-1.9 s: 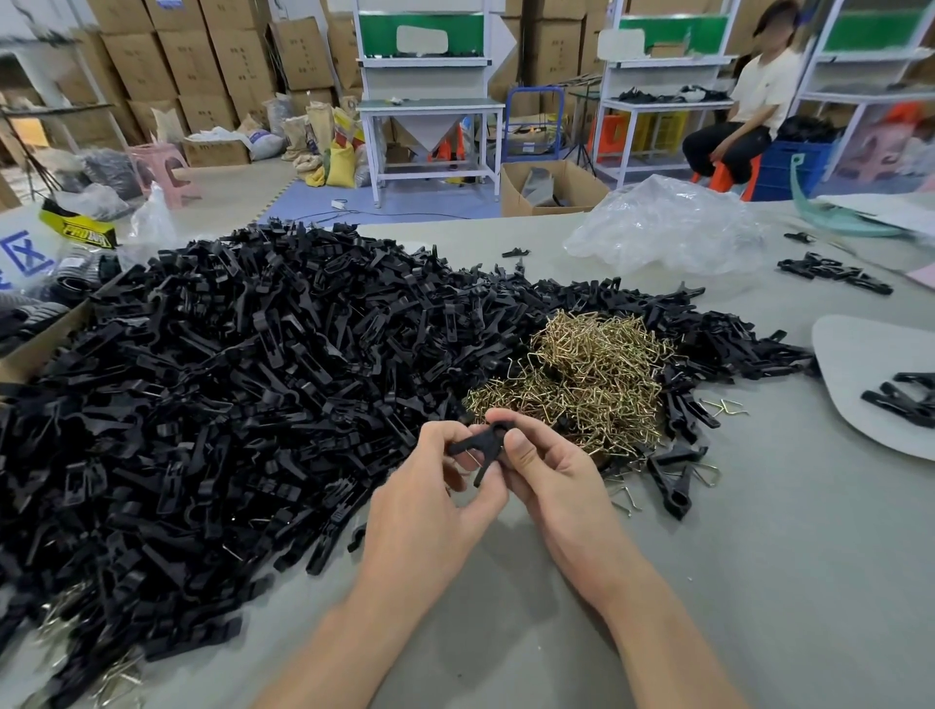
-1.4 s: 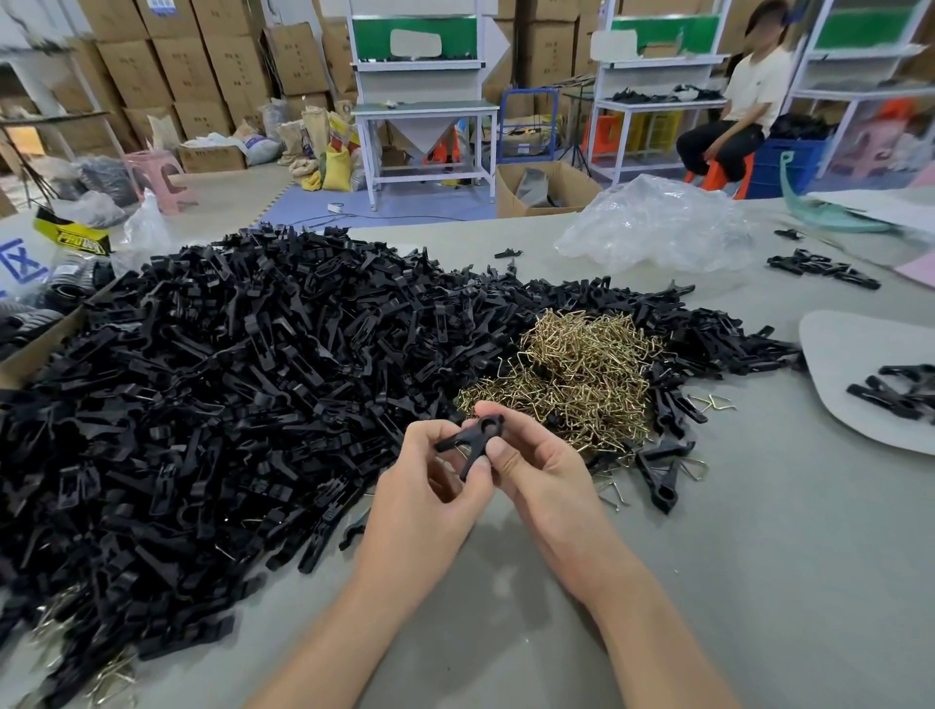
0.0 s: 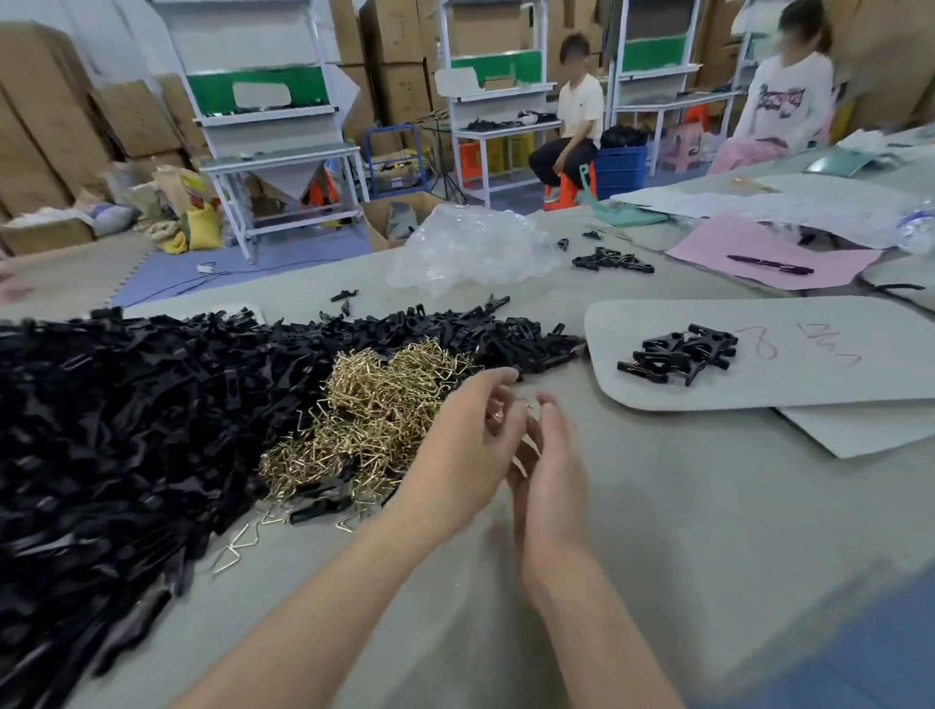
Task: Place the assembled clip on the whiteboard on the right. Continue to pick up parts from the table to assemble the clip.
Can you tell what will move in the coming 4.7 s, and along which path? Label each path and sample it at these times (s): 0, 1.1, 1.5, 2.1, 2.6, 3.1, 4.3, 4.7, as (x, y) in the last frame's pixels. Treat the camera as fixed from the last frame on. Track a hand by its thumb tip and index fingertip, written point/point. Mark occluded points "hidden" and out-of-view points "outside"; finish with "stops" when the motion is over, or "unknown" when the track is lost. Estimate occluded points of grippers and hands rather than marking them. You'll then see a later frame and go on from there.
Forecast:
black plastic clip: hidden (176, 511) (143, 499) (113, 504) (211, 488) (228, 498) (246, 509) (226, 514)
left hand: (523, 403)/(520, 369) (187, 517)/(169, 506) (162, 496)/(142, 486) (129, 500)/(131, 473) (198, 508)/(207, 481) (223, 510)/(230, 487) (235, 522)/(234, 505) (248, 538)/(232, 499)
right hand: (540, 407)/(527, 386) (290, 488)/(264, 471) (226, 473)/(254, 450) (198, 497)/(228, 475) (232, 517)/(249, 499) (233, 523)/(237, 508) (254, 500)/(249, 473) (239, 504)/(226, 479)

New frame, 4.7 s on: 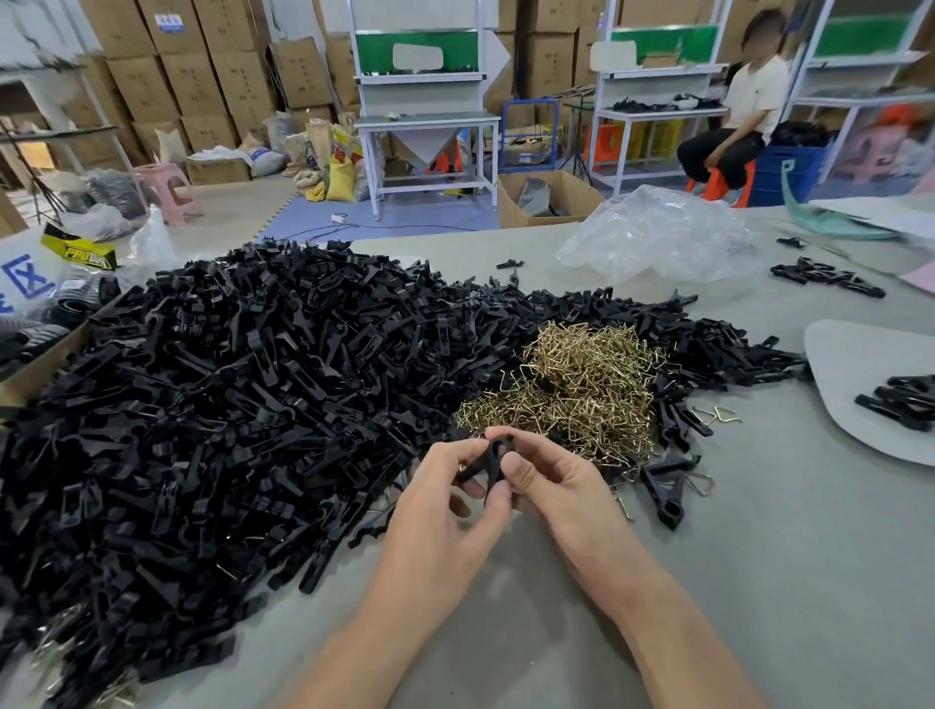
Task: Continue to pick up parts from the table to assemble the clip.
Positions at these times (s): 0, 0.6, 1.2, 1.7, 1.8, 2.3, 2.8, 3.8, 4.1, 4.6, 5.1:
black plastic clip: (489, 459) (607, 410) (575, 416) (525, 444) (526, 444) (547, 425) (526, 434) (486, 456) (479, 460) stops
brass wire spring: hidden hidden (471, 420) (476, 424) (478, 421) (515, 435) (502, 438) hidden hidden hidden hidden
left hand: (510, 487)/(501, 447) (506, 454)/(490, 428) (470, 424)/(478, 427) (473, 426)/(479, 419) (475, 424)/(482, 418) (515, 439)/(529, 451) (508, 440)/(523, 437) (537, 449)/(534, 466) (530, 457)/(526, 486) (528, 458)/(532, 489) (528, 469)/(537, 482)
right hand: (501, 452)/(485, 426) (622, 413)/(606, 395) (595, 414)/(577, 401) (540, 436)/(515, 422) (541, 437)/(517, 423) (564, 423)/(548, 400) (542, 435)/(523, 415) (510, 466)/(490, 438) (502, 478)/(482, 449) (509, 477)/(484, 448) (505, 477)/(484, 456)

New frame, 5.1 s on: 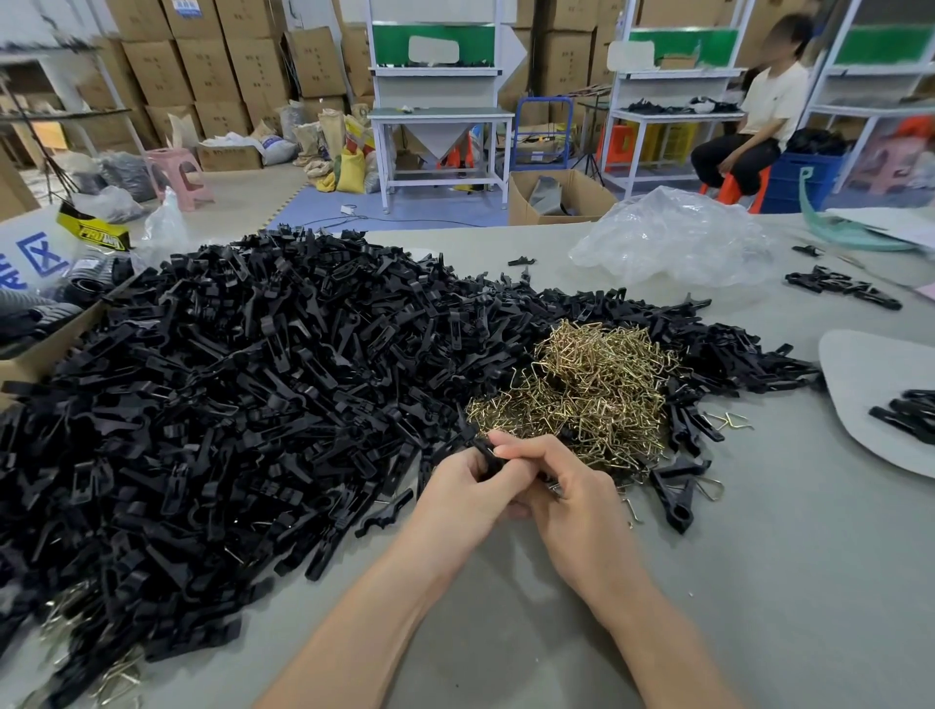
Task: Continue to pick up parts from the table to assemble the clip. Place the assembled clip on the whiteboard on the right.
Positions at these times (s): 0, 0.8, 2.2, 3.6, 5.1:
black plastic clip: (491, 459) (541, 436) (933, 363) hidden hidden
left hand: (539, 466)/(547, 479) (563, 472)/(527, 432) outside/(895, 349) (426, 476)/(407, 464) (437, 451)/(444, 415)
right hand: (514, 473)/(495, 451) (561, 424)/(539, 401) outside/(897, 407) (502, 446)/(482, 422) (464, 445)/(456, 426)

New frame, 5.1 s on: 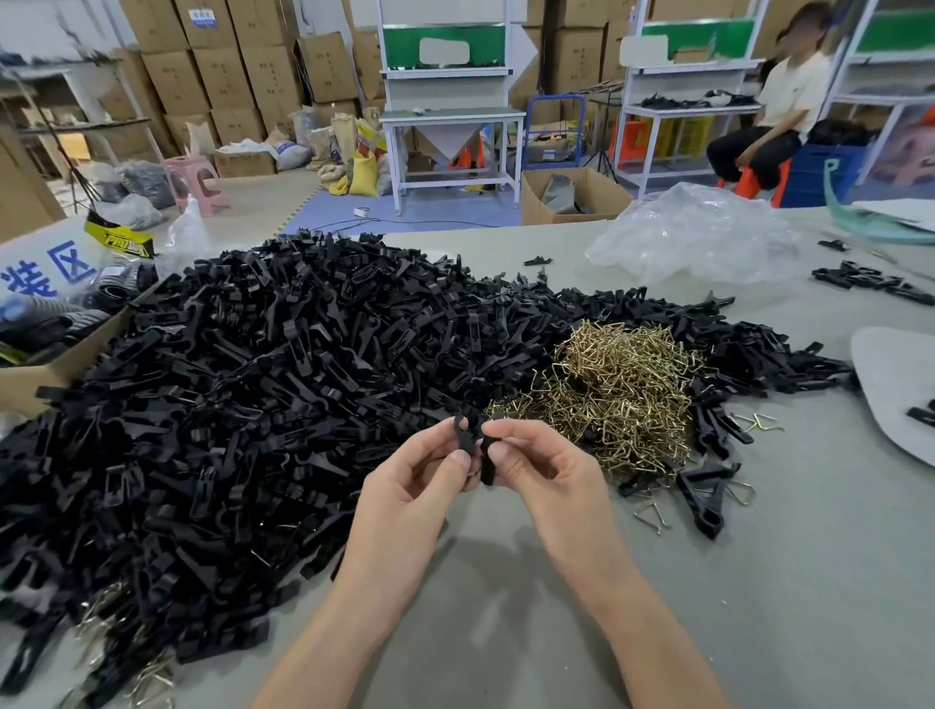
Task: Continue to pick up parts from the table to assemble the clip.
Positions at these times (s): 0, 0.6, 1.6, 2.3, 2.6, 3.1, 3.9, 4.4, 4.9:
black plastic clip: (472, 443) (475, 440) (492, 453) (603, 422) (588, 420) (565, 425) (522, 447) (498, 462) (494, 464)
brass wire spring: hidden hidden hidden hidden (504, 432) (519, 433) (494, 449) hidden hidden
left hand: (462, 455)/(469, 419) (463, 456)/(466, 427) (496, 480)/(487, 428) (525, 463)/(514, 462) (498, 434)/(509, 422) (514, 434)/(524, 436) (510, 443)/(524, 456) (548, 472)/(542, 495) (550, 464)/(565, 480)
right hand: (490, 449)/(482, 430) (483, 455)/(486, 411) (497, 455)/(493, 429) (617, 421)/(606, 398) (604, 415)/(588, 396) (578, 427)/(571, 400) (524, 464)/(520, 432) (513, 478)/(503, 452) (520, 478)/(501, 456)

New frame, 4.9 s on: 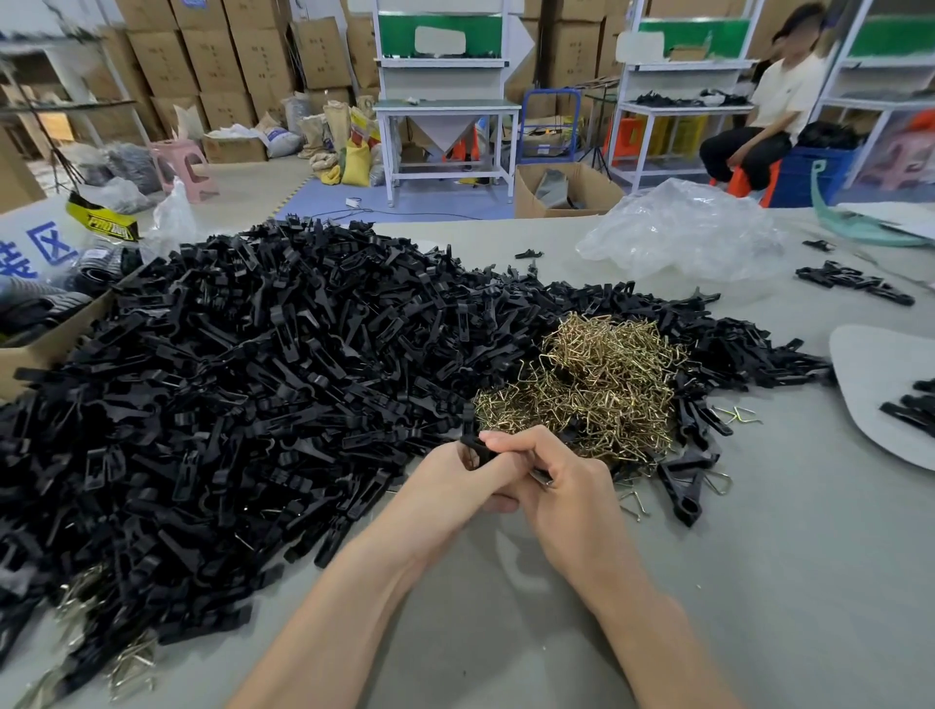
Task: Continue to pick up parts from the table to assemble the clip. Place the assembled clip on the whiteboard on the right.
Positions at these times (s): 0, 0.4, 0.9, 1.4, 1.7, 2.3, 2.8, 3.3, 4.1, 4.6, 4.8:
black plastic clip: (479, 450) (473, 451) (474, 455) (524, 426) (513, 439) (529, 433) (795, 415) outside hidden hidden hidden
left hand: (535, 451)/(548, 467) (523, 469)/(539, 475) (525, 467)/(536, 481) (527, 455)/(504, 401) (533, 464)/(511, 425) (544, 468)/(515, 440) (810, 436)/(769, 415) outside/(912, 368) (453, 469)/(427, 444) (461, 430)/(446, 429) (394, 390)/(395, 394)
right hand: (505, 465)/(486, 443) (503, 478)/(478, 450) (500, 476)/(482, 441) (539, 427)/(529, 396) (529, 430)/(516, 395) (533, 436)/(533, 383) (791, 416)/(811, 374) outside (519, 442)/(505, 408) (521, 443)/(504, 412) (462, 471)/(443, 444)

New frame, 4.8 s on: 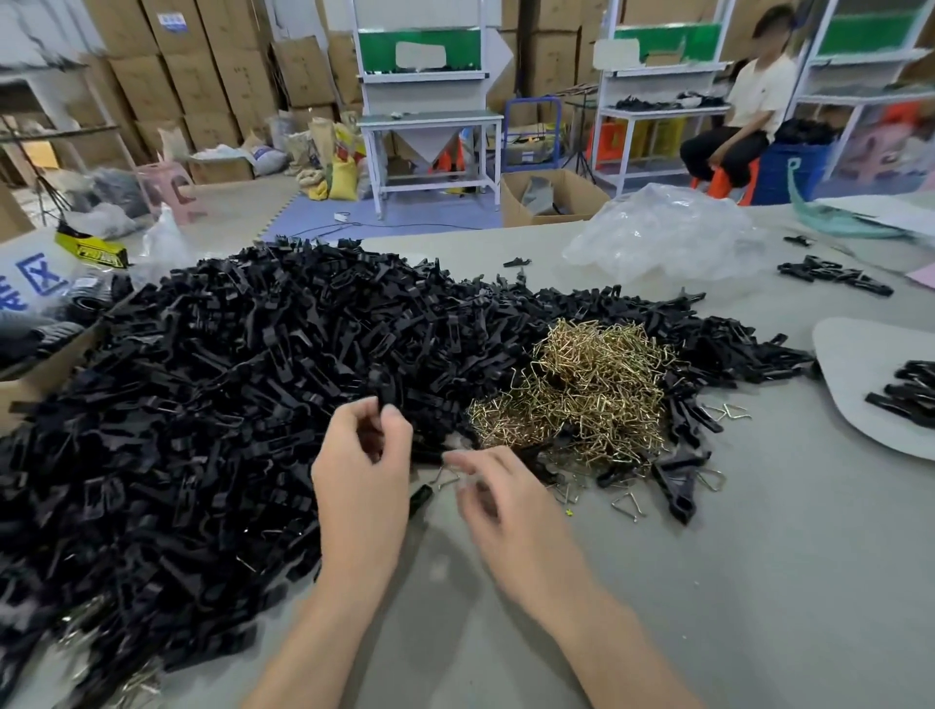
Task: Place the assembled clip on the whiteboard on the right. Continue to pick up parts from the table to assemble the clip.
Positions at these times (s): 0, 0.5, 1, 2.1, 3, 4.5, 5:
black plastic clip: (387, 399) (362, 401) (490, 439) (491, 435) (495, 444) (585, 412) (566, 419)
left hand: (388, 406)/(388, 409) (368, 412)/(372, 394) (479, 445)/(492, 454) (475, 440)/(485, 425) (515, 475)/(495, 410) (484, 425)/(485, 421) (472, 430)/(475, 425)
right hand: (458, 482)/(438, 456) (402, 512)/(408, 497) (510, 425)/(476, 448) (503, 441)/(492, 424) (503, 439)/(489, 442) (604, 410)/(589, 400) (587, 412)/(565, 399)

